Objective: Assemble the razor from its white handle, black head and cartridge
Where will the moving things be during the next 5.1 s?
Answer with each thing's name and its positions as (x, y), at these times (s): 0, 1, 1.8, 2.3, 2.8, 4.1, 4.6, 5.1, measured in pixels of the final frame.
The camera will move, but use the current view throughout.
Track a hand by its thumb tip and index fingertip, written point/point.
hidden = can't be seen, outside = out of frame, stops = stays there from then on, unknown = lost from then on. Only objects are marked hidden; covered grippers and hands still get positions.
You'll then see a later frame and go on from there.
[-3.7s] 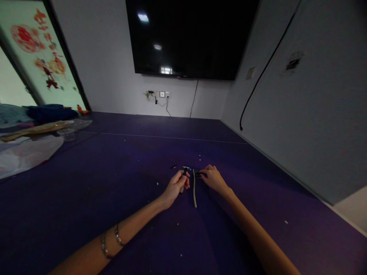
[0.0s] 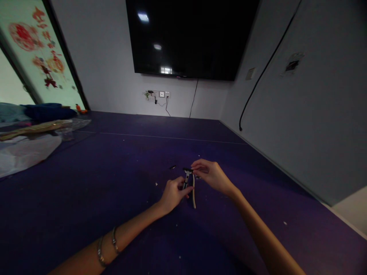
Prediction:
razor with white handle and black head: (186, 181) (186, 181) (178, 176) (179, 177) (183, 179) (184, 185) stops
black razor cartridge with green strip: (188, 170) (187, 169) (178, 158) (178, 160) (185, 169) stops
left hand: (193, 188)/(189, 188) (194, 185)/(189, 188) (180, 168)/(184, 169) (179, 167)/(184, 171) (171, 161)/(176, 169) (171, 169)/(170, 168) (171, 168)/(172, 169) (176, 164)/(176, 165)
right hand: (194, 171)/(192, 169) (197, 172)/(197, 173) (188, 175)/(189, 181) (180, 181)/(184, 190) (185, 177)/(187, 182) (202, 173)/(206, 181) (204, 174)/(206, 181) (202, 170)/(198, 168)

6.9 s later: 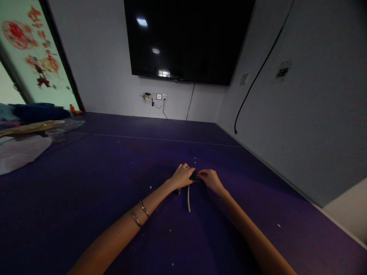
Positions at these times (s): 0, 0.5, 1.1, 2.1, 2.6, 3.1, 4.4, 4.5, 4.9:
razor with white handle and black head: (179, 191) (179, 191) (179, 191) (179, 191) (179, 191) (179, 191) (179, 191) (179, 191) (180, 172)
left hand: (195, 181)/(196, 172) (195, 181)/(196, 173) (195, 181)/(196, 173) (195, 181)/(197, 173) (195, 181)/(197, 173) (195, 181)/(197, 174) (185, 183)/(178, 181) stops

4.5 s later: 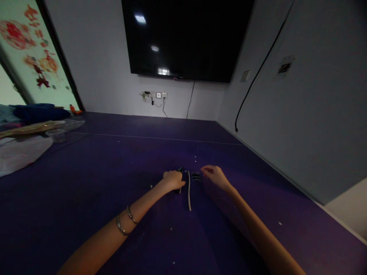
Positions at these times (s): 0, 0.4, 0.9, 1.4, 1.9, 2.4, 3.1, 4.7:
razor with white handle and black head: (181, 189) (182, 171) (193, 167) (205, 167) (233, 182) (234, 185) stops
long curved white handle: (189, 191) (189, 191) (189, 191) (189, 191) (189, 191) (189, 190) (208, 184) (245, 190)
black razor cartridge with green strip: hidden hidden (194, 157) (204, 153) (226, 170) (227, 173) stops
left hand: (186, 183)/(180, 181) (183, 181)/(181, 181) (192, 172)/(188, 173) (195, 176)/(190, 178) (193, 188)/(187, 189) (189, 187)/(187, 190) (207, 189)/(203, 188) (194, 179)/(196, 170)
right hand: (203, 170)/(200, 172) (201, 171)/(198, 171) (195, 168)/(193, 167) (204, 164)/(204, 163) (230, 178)/(229, 178) (232, 182)/(231, 184) (206, 179)/(208, 174) unknown

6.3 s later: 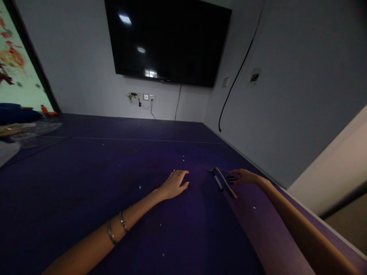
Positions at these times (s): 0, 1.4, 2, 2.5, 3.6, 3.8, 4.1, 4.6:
razor with white handle and black head: (218, 181) (218, 181) (218, 181) (218, 181) (218, 181) (217, 181) (217, 179) (200, 168)
black razor cartridge with green strip: (212, 171) (212, 171) (212, 171) (212, 171) (212, 171) (211, 172) (211, 171) (193, 158)
left hand: (188, 183)/(190, 175) (146, 171)/(147, 167) (146, 172)/(147, 168) unknown
right hand: (236, 183)/(229, 174) (189, 175)/(189, 169) (191, 175)/(190, 170) (191, 175)/(190, 170) (219, 175)/(217, 174) (221, 183)/(221, 185) (219, 184)/(220, 187) (205, 174)/(203, 176)

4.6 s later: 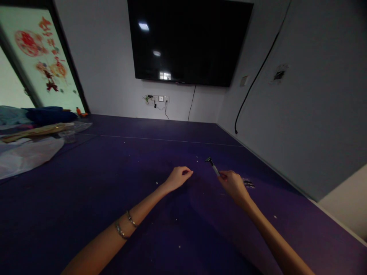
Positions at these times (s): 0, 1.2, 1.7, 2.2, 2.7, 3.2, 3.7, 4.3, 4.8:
razor with white handle and black head: (215, 169) (175, 177) (176, 174) (177, 172) (176, 172) (176, 172) stops
long curved white handle: (235, 187) (235, 187) (235, 187) (234, 180) (189, 175) (184, 174) (184, 178) stops
black razor cartridge with green strip: (208, 159) hidden (176, 165) stops
left hand: (192, 171)/(192, 174) (179, 169)/(176, 171) (181, 172)/(175, 174) (178, 175)/(174, 177) (179, 175)/(175, 178) (178, 176)/(175, 178) (177, 170)/(173, 174) (165, 163)/(166, 164) (164, 164)/(165, 165)
right hand: (220, 176)/(218, 178) (235, 190)/(235, 193) (245, 191)/(248, 191) (237, 190)/(241, 197) (190, 182)/(192, 186) (183, 181)/(185, 185) (190, 172)/(193, 176) (242, 179)/(242, 173) (247, 186)/(246, 177)

